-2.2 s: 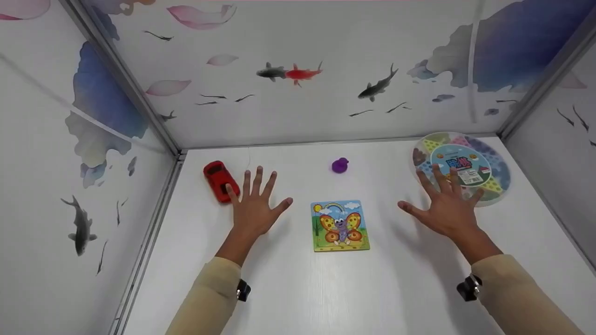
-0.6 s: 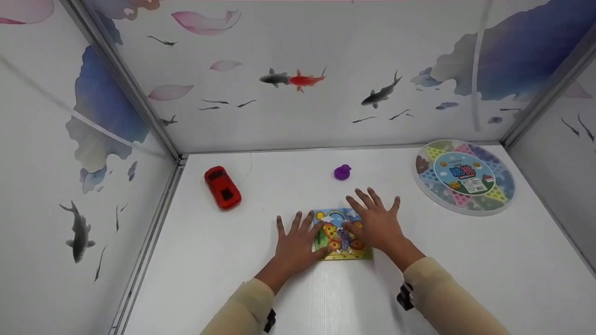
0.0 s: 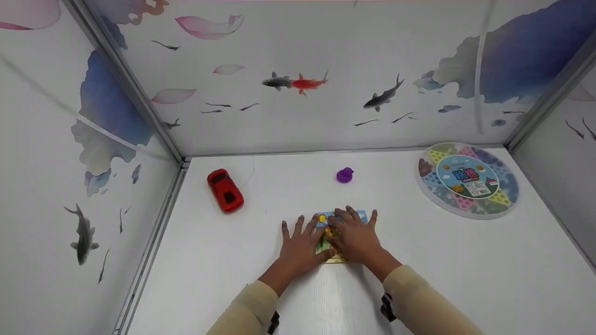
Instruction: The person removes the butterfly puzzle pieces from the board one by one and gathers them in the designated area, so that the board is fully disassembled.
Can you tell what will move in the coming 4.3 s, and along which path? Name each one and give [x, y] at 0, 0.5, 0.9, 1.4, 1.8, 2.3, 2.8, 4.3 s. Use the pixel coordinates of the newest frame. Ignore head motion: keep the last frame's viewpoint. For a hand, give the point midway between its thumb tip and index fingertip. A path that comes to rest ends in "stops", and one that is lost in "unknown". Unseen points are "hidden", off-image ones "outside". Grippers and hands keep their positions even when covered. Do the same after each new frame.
sun corner puzzle piece: [324, 220] [323, 219] [324, 220] [322, 219] [322, 220] [321, 221] [323, 219] [378, 217]
right hand: [332, 228] [329, 231] [329, 226] [326, 230] [325, 232] [324, 227] [326, 224] [381, 222]

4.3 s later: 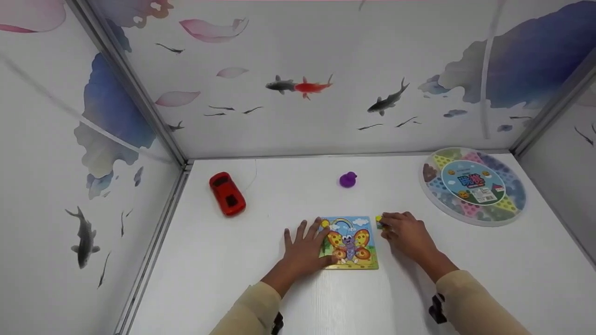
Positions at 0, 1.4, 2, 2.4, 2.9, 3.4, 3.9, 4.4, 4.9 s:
right hand: [384, 227] [385, 230] [384, 229] [379, 226] [353, 230] [349, 229] stops

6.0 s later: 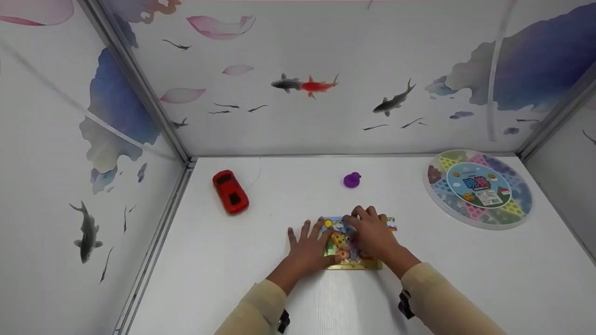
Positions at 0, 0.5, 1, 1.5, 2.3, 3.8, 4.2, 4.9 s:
rainbow puzzle piece: [347, 224] [369, 224] [393, 223] [405, 223] [407, 223] hidden [410, 224] [410, 224]
right hand: [351, 227] [370, 228] [393, 225] [407, 227] [408, 227] [392, 226] [370, 230] [363, 228]

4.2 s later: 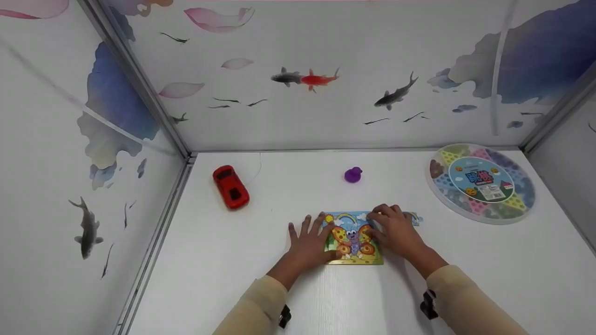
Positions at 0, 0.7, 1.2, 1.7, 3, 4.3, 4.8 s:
cloud corner puzzle piece: [363, 219] [363, 219] [363, 219] [362, 219] [360, 218] [404, 216] [426, 216]
right hand: [371, 225] [364, 223] [363, 224] [362, 222] [358, 224] [405, 221] [424, 220]

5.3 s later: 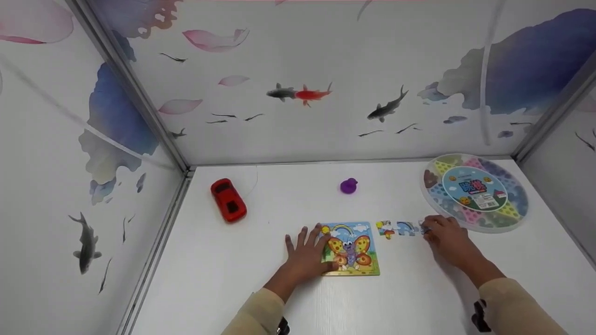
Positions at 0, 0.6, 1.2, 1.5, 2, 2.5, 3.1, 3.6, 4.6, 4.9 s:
right hand: [424, 232] [422, 231] [424, 231] [423, 232] [387, 233] [348, 242] [332, 248] stops

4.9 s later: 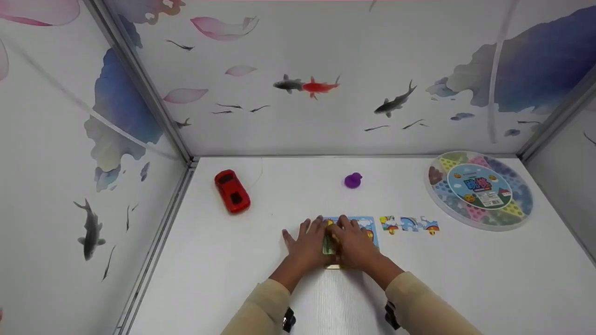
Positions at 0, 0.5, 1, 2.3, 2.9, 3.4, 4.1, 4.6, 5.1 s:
green tree and wing puzzle piece: [331, 242] [330, 242] [331, 242] [379, 240] [389, 242] [392, 244] [392, 244] [391, 244] hidden
right hand: [331, 243] [330, 245] [331, 246] [381, 241] [391, 245] [393, 249] [393, 249] [392, 248] [369, 243]

